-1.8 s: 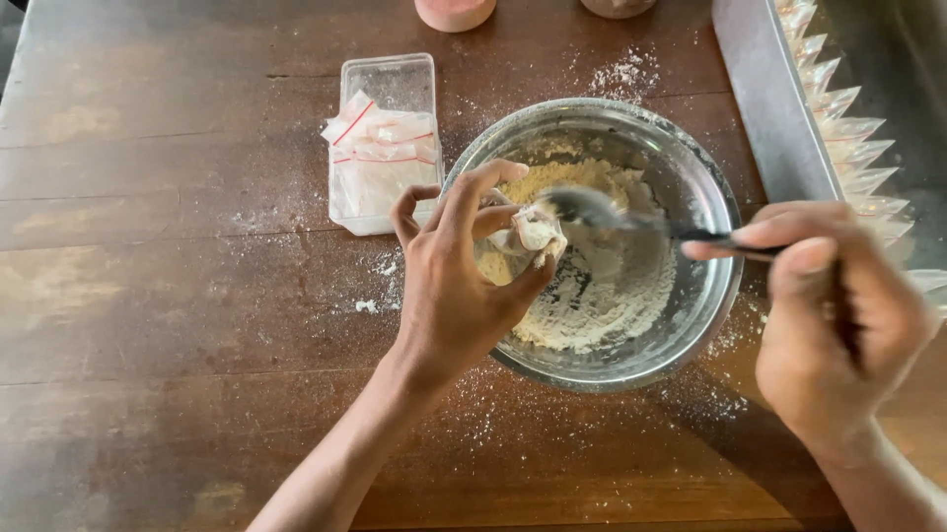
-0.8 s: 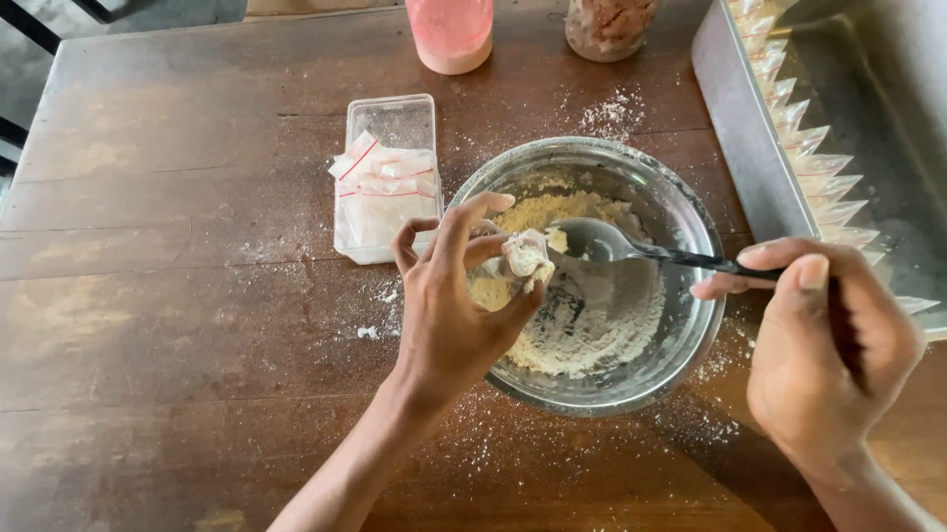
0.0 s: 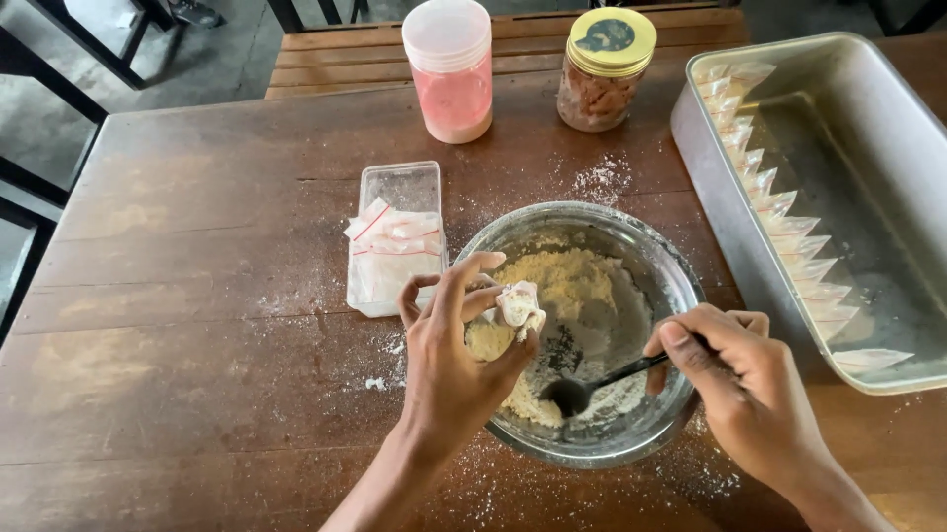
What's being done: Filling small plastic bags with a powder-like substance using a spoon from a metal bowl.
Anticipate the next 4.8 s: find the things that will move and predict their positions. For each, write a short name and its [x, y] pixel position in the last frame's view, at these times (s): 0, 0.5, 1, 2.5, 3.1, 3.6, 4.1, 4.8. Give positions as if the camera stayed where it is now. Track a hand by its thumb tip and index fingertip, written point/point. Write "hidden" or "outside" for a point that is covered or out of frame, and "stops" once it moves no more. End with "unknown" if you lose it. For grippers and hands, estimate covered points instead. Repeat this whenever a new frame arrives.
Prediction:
black plastic spork: [621, 372] [654, 322] [675, 318] [743, 363] [799, 328] [809, 326] [714, 324] hidden
small zip bag of powder: [511, 313] [519, 319] [497, 305] [688, 121] [726, 115] [721, 116] [738, 106] [738, 106]
left hand: [542, 333]/[499, 264] [551, 340]/[507, 261] [543, 325]/[513, 273] [869, 68]/[856, 62] [818, 91]/[831, 79] [806, 88]/[818, 62] [615, 286]/[656, 264] [584, 373]/[577, 256]
right hand: [665, 335]/[646, 364] [744, 340]/[715, 325] [753, 307]/[715, 311] [752, 356]/[716, 370] [769, 317]/[763, 338] [796, 317]/[764, 349] [725, 323]/[699, 330] [618, 481]/[581, 373]

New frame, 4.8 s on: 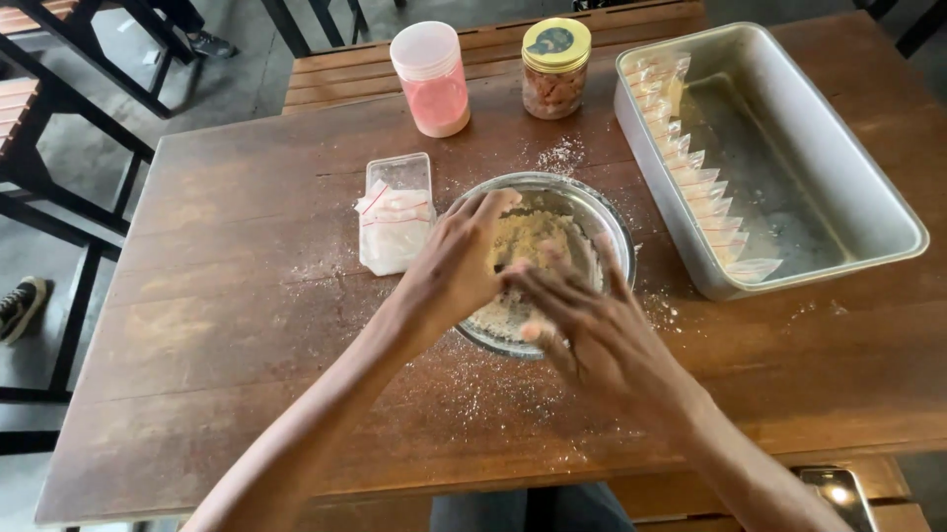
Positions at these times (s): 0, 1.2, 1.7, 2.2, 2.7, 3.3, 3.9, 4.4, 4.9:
black plastic spork: hidden [539, 310] [539, 310] [539, 310] [516, 275] [508, 222] [471, 279] [532, 246] [513, 292]
left hand: [526, 288]/[515, 202] [393, 202]/[508, 179] [404, 222]/[469, 159] [447, 251]/[417, 196] [399, 213]/[404, 203] [348, 239]/[357, 236] [410, 231]/[365, 219] [413, 229]/[369, 216] [403, 231]/[379, 224]
right hand: [523, 324]/[511, 274] [529, 224]/[543, 242] [744, 112]/[703, 111] [584, 273]/[584, 264] [566, 282]/[573, 282] [587, 225]/[582, 212] [564, 274]/[539, 269] [617, 228]/[611, 234] [608, 286]/[593, 284]

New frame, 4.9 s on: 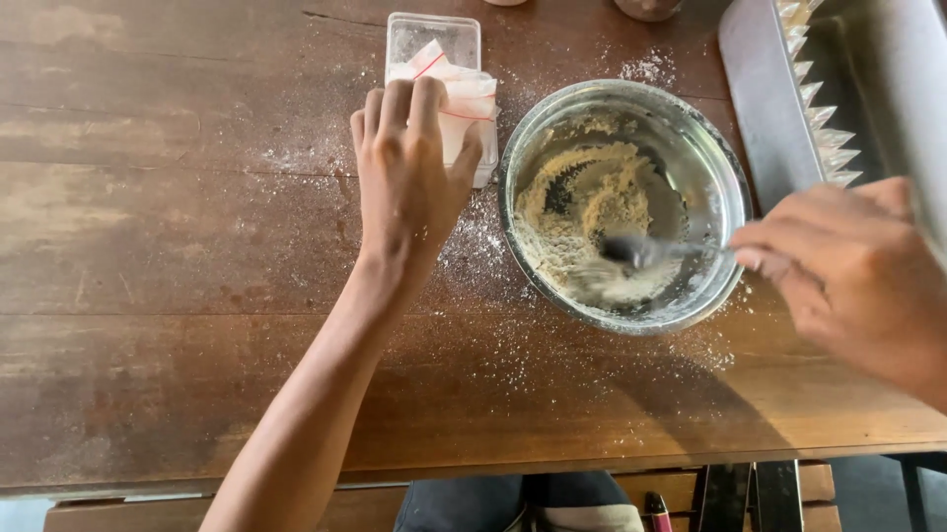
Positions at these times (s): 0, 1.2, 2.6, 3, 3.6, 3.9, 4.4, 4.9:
black plastic spork: [681, 250] [645, 220] [694, 183] [718, 173] [840, 127] [814, 146] [783, 154] [787, 155]
small clear zip bag with red strip: [441, 130] [463, 102] [467, 97] [471, 101] [503, 105] [490, 100] [487, 95] [494, 89]
left hand: [470, 125]/[442, 104] [497, 113]/[461, 83] [495, 112]/[459, 74] [493, 118]/[461, 60] [531, 124]/[495, 73] [511, 112]/[489, 67] [502, 108]/[470, 71] [514, 104]/[476, 60]
right hand: [754, 255]/[732, 250] [698, 230]/[662, 215] [693, 207]/[679, 194] [706, 193]/[687, 195] [814, 132]/[789, 155] [766, 160]/[756, 177] [737, 166]/[720, 172] [738, 166]/[721, 176]

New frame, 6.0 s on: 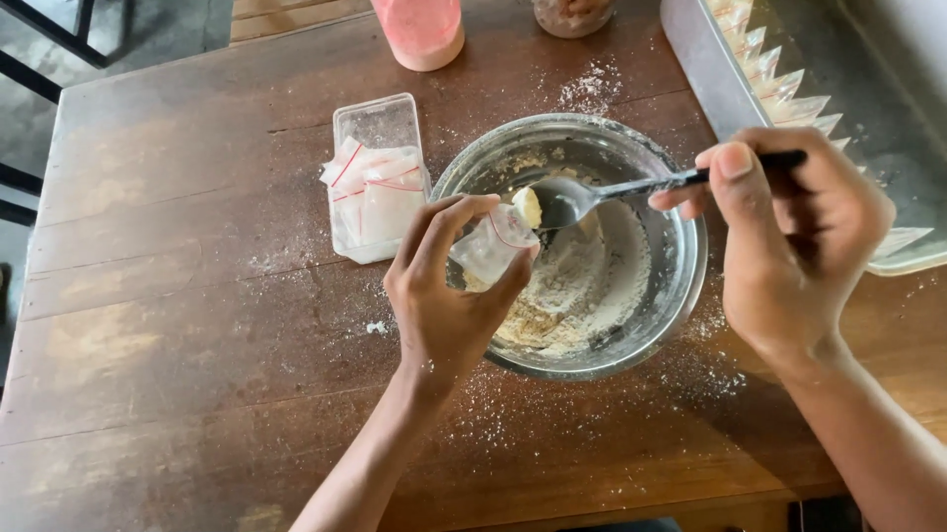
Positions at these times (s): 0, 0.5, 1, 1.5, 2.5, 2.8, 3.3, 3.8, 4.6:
black plastic spork: [651, 185] [635, 193] [603, 250] [646, 181] [652, 190] [635, 192] [593, 252] [646, 186] [643, 198]
left hand: [534, 247]/[495, 207] [527, 247]/[489, 206] [522, 243]/[481, 189] [524, 249]/[487, 207] [527, 251]/[492, 201] [529, 253]/[498, 209] stops
right hand: [724, 163]/[710, 175] [705, 177]/[694, 181] [618, 220]/[608, 235] [720, 152]/[705, 163] [702, 152]/[695, 161] [691, 178]/[680, 179] [607, 226]/[603, 233] [718, 159]/[701, 172] [685, 165]/[678, 170]

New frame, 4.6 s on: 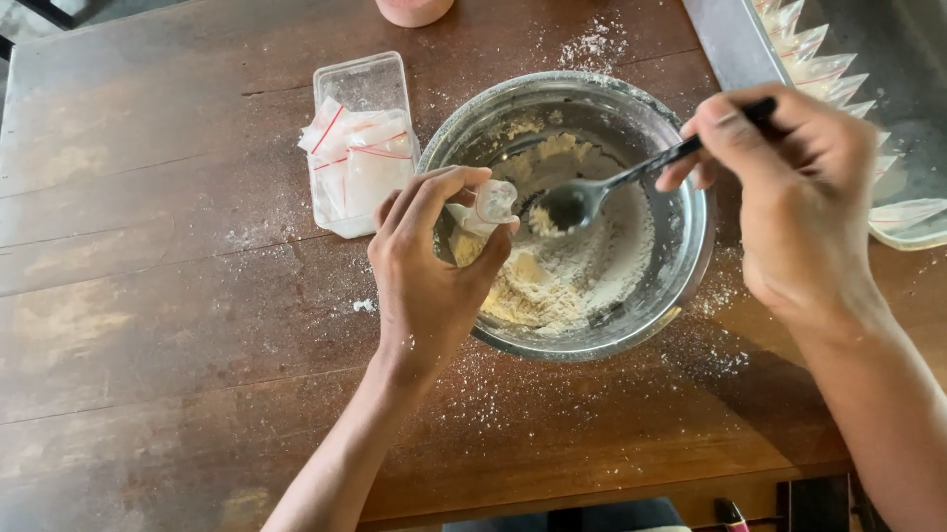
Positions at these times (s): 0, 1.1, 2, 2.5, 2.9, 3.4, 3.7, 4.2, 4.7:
black plastic spork: [651, 164] [669, 144] [625, 191] [643, 154] [590, 216] [617, 170] [620, 182] [648, 164] [631, 174]
right hand: [700, 125]/[691, 131] [740, 100]/[730, 115] [670, 145]/[653, 158] [730, 127]/[705, 133] [614, 190]/[610, 201] [685, 151]/[672, 154] [665, 141]/[656, 159] [716, 124]/[703, 135] [679, 130]/[666, 153]

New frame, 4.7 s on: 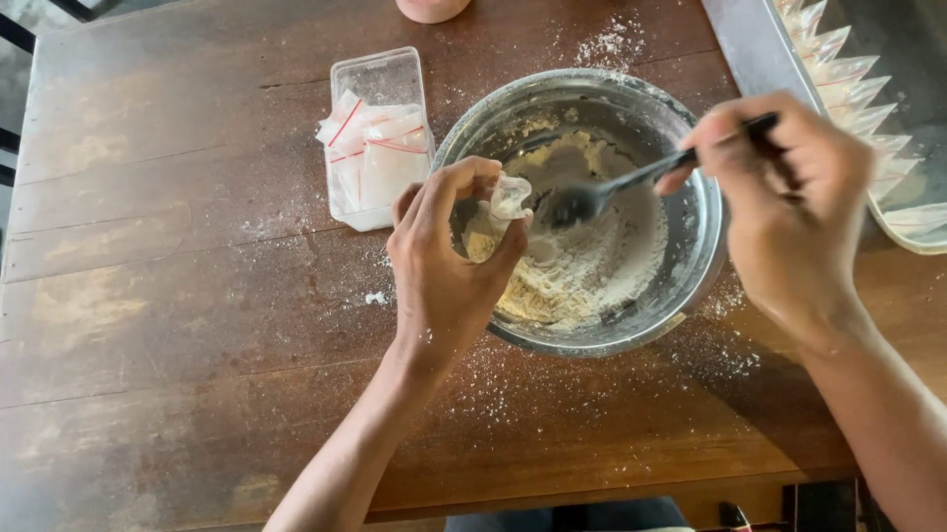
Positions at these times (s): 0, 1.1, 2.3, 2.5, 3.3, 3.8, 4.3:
black plastic spork: [651, 171] [679, 161] [633, 215] [615, 234] [643, 194] [659, 179] [681, 163]
right hand: [701, 128]/[687, 151] [759, 116]/[747, 137] [667, 165]/[656, 190] [639, 192]/[623, 213] [683, 147]/[669, 169] [728, 126]/[710, 149] [764, 132]/[751, 145]

